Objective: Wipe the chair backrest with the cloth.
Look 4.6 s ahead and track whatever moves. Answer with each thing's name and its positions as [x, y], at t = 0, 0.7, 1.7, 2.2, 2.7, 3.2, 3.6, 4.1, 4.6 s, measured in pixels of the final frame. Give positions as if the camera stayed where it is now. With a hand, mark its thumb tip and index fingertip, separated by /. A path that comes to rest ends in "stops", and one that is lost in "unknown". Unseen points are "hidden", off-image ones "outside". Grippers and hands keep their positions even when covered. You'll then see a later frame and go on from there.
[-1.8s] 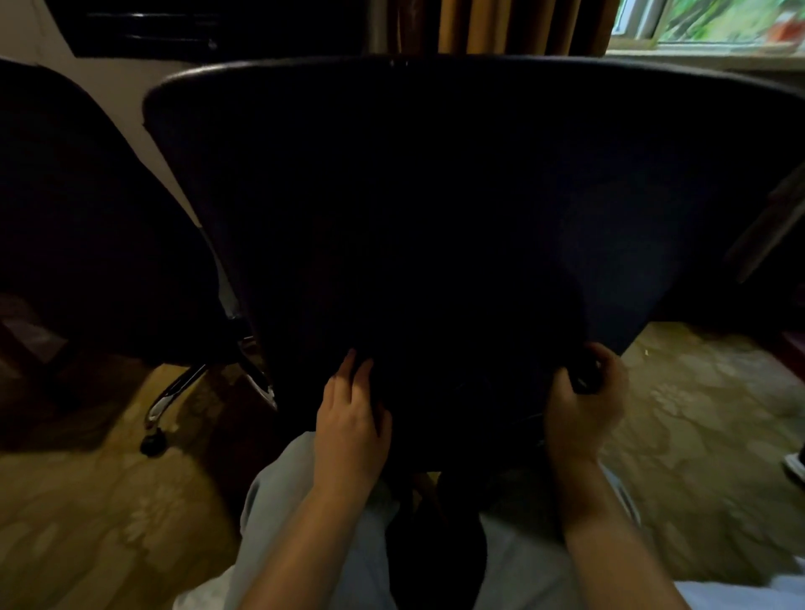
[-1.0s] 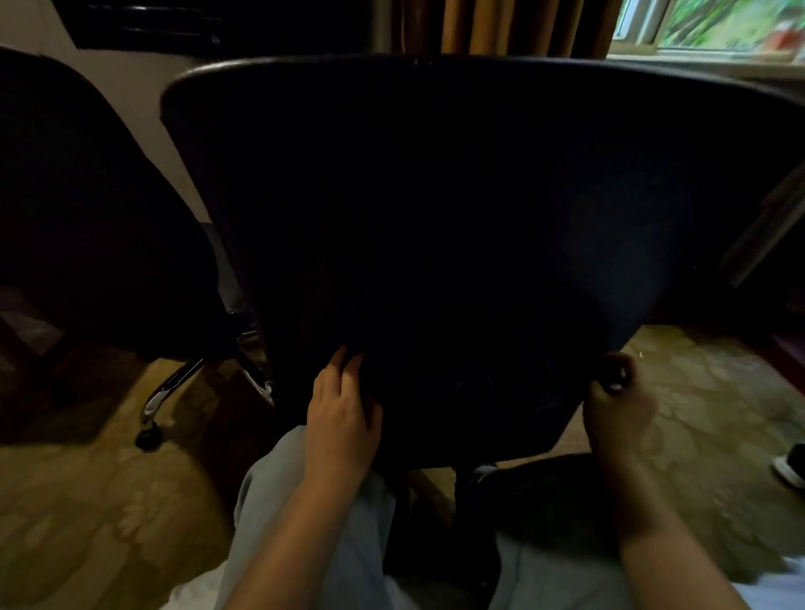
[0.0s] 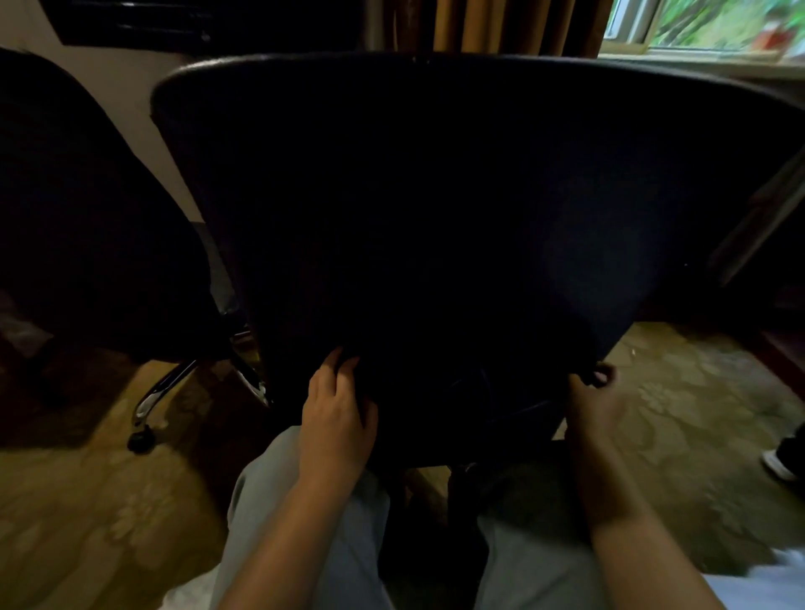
black swivel office chair: [438, 255] [437, 252] [434, 253] [437, 255] [441, 251] [446, 254] [454, 258] stops
small dark cloth: [591, 376] [574, 372] [496, 378] [513, 378] [542, 378] [471, 386] [557, 369] [510, 379] [496, 385]
left hand: [367, 401]/[352, 360] [366, 399]/[350, 359] [326, 393]/[299, 352] [296, 383]/[263, 347] [296, 377]/[261, 340] [294, 381]/[267, 347] [300, 386]/[282, 358] [298, 387]/[284, 364] [298, 383]/[290, 366]
right hand: [571, 373]/[587, 364] [548, 375]/[563, 359] [477, 388]/[485, 360] [495, 383]/[506, 359] [528, 386]/[534, 360] [464, 398]/[458, 372] [547, 381]/[556, 357] [504, 390]/[502, 363] [487, 396]/[485, 370]

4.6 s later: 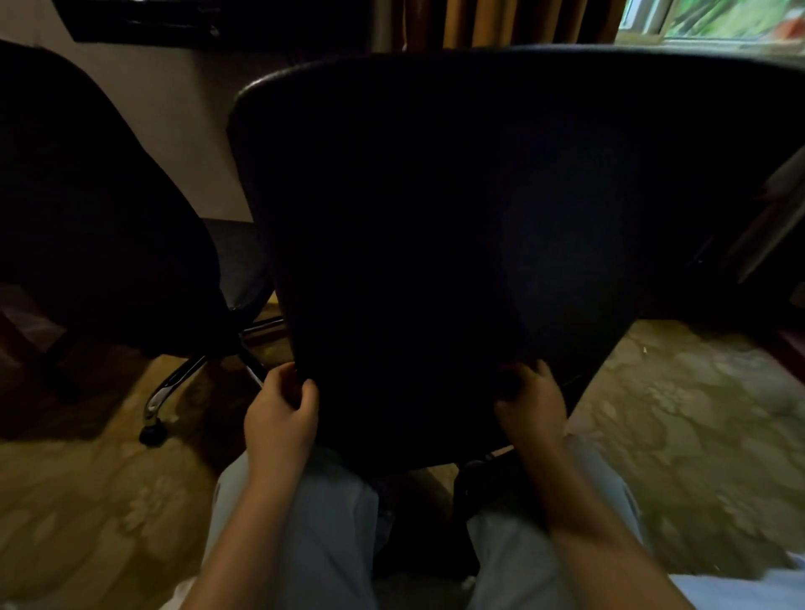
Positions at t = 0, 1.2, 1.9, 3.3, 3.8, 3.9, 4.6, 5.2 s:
black swivel office chair: [468, 255] [469, 253] [480, 260] [485, 261] [493, 261] [495, 262] [505, 268] [506, 273]
small dark cloth: [507, 384] [525, 383] [510, 378] [435, 405] [483, 383] [452, 399] [447, 412] [387, 340]
left hand: [308, 380]/[299, 363] [307, 391]/[302, 370] [314, 395]/[316, 383] [323, 399]/[328, 391] [337, 403]/[342, 399] [337, 405]/[343, 401] [359, 410]/[366, 406] [345, 416]/[362, 399]
right hand: [498, 394]/[496, 368] [516, 392]/[513, 364] [488, 384]/[501, 362] [432, 415]/[417, 386] [466, 389]/[476, 358] [442, 411]/[437, 378] [437, 423]/[429, 392] [408, 342]/[402, 310]

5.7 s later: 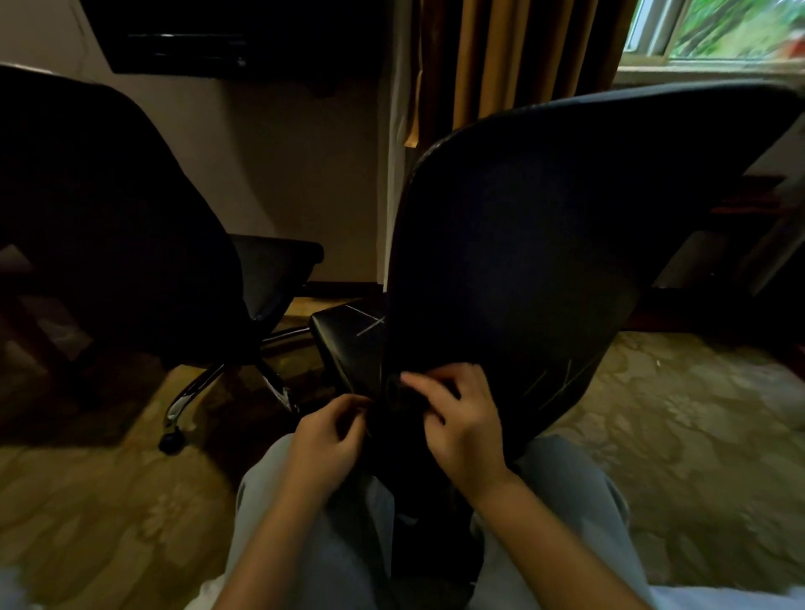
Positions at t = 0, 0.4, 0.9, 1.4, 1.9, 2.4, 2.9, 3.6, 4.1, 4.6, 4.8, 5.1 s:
black swivel office chair: [516, 287] [508, 283] [500, 277] [495, 269] [492, 266] [475, 263] [469, 263] [465, 258] stops
small dark cloth: [407, 394] [396, 420] [514, 392] [421, 414] [502, 395] [523, 391] [435, 410] [490, 400] [560, 398] [448, 412] [482, 403] [576, 396]
left hand: [361, 414]/[375, 402] [358, 414]/[367, 402] [355, 414]/[363, 404] [364, 422]/[370, 397] [360, 418]/[360, 389] [347, 419]/[339, 377] [370, 416]/[352, 368] [379, 414]/[357, 364] [372, 417]/[349, 365] [376, 416]/[354, 366] [367, 415]/[346, 366] [368, 413]/[347, 365]
right hand: [433, 395]/[410, 368] [399, 423]/[381, 406] [503, 400]/[509, 369] [415, 422]/[407, 398] [486, 399]/[493, 374] [511, 400]/[518, 370] [434, 420]/[420, 391] [483, 408]/[484, 379] [549, 405]/[558, 379] [451, 422]/[440, 392] [481, 416]/[475, 384] [563, 400]/[575, 376]

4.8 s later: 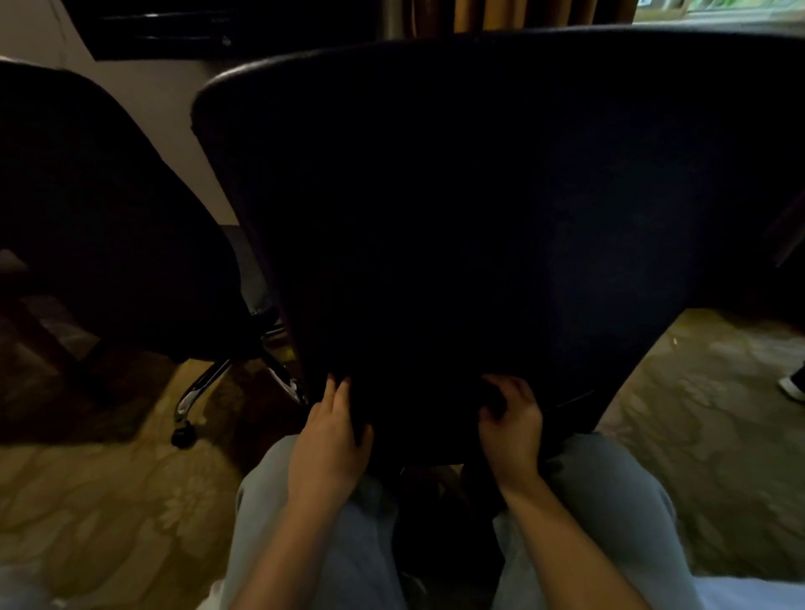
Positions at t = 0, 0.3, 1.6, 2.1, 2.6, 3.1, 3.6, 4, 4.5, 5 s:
black swivel office chair: [473, 243] [472, 242] [461, 240] [460, 242] [449, 234] [444, 240] stops
small dark cloth: [492, 397] [592, 388] [573, 378] [626, 371] [556, 393] [554, 408] [610, 413] [620, 405] [585, 421] [582, 421]
left hand: [370, 415]/[346, 364] [371, 413]/[347, 363] [389, 407]/[359, 354] [442, 433]/[427, 374] [436, 430]/[411, 371] [428, 424]/[406, 373] [446, 436]/[429, 380] stops
right hand: [491, 411]/[483, 378] [578, 392]/[592, 366] [564, 387]/[558, 358] [614, 380]/[630, 347] [557, 397]/[550, 368] [552, 413]/[538, 392] [610, 414]/[600, 402] [616, 405]/[616, 381] [581, 421]/[569, 403] [579, 417]/[572, 403]

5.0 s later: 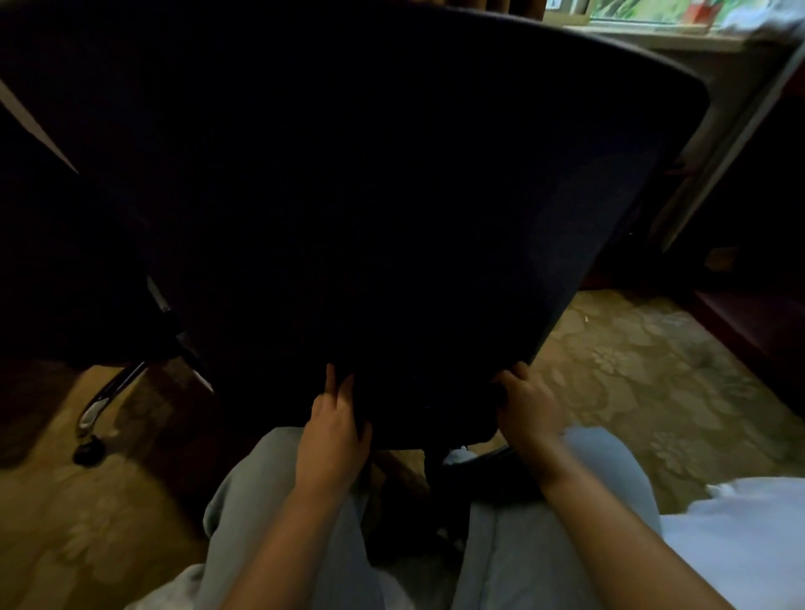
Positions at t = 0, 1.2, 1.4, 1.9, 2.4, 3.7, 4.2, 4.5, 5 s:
black swivel office chair: [360, 221] [378, 219] [378, 219] [384, 222] [380, 222] [386, 221] [386, 221] [387, 222] [394, 222]
small dark cloth: [499, 394] [494, 376] [508, 369] [478, 376] [426, 381] [516, 366] [440, 377] [487, 369] [447, 376]
left hand: [370, 417]/[353, 369] [357, 418]/[343, 374] [346, 417]/[329, 373] [347, 417]/[331, 372] [348, 420]/[332, 376] [327, 420]/[309, 378] [315, 417]/[295, 375] [304, 414]/[279, 371] [257, 399]/[224, 363]
right hand: [497, 390]/[491, 378] [486, 385]/[491, 361] [497, 378]/[505, 354] [476, 386]/[471, 361] [424, 394]/[416, 373] [503, 371]/[516, 351] [435, 387]/[432, 360] [477, 374]/[482, 355] [443, 385]/[442, 359]

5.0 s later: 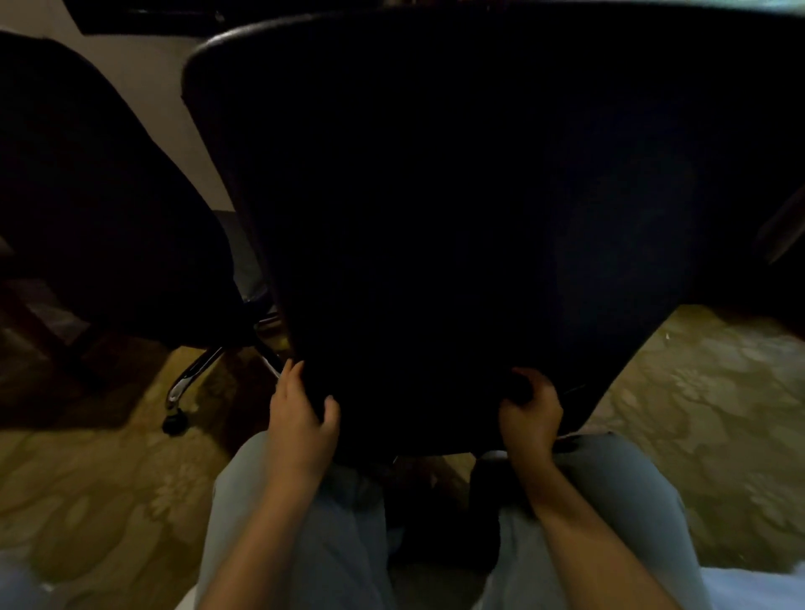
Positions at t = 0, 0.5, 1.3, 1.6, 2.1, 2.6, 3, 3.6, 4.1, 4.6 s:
black swivel office chair: [473, 226] [474, 231] [498, 239] [507, 242] [519, 249] [520, 251] stops
small dark cloth: [518, 389] [500, 389] [509, 391] [549, 388] [503, 401] [505, 401] [523, 392] [408, 374] [396, 436] [414, 398]
left hand: [331, 395]/[302, 357] [322, 382]/[292, 342] [337, 392]/[337, 379] [342, 394]/[348, 386] [356, 401]/[367, 394] [363, 407]/[377, 396] [368, 415]/[380, 397] [360, 404]/[379, 393] [356, 399]/[374, 393] [367, 409]/[378, 399]
right hand: [513, 397]/[513, 371] [488, 400]/[492, 375] [493, 403]/[497, 376] [536, 396]/[537, 370] [491, 413]/[483, 386] [487, 408]/[490, 385] [503, 397]/[506, 373] [420, 381]/[420, 351] [403, 448]/[388, 429] [432, 399]/[420, 375]

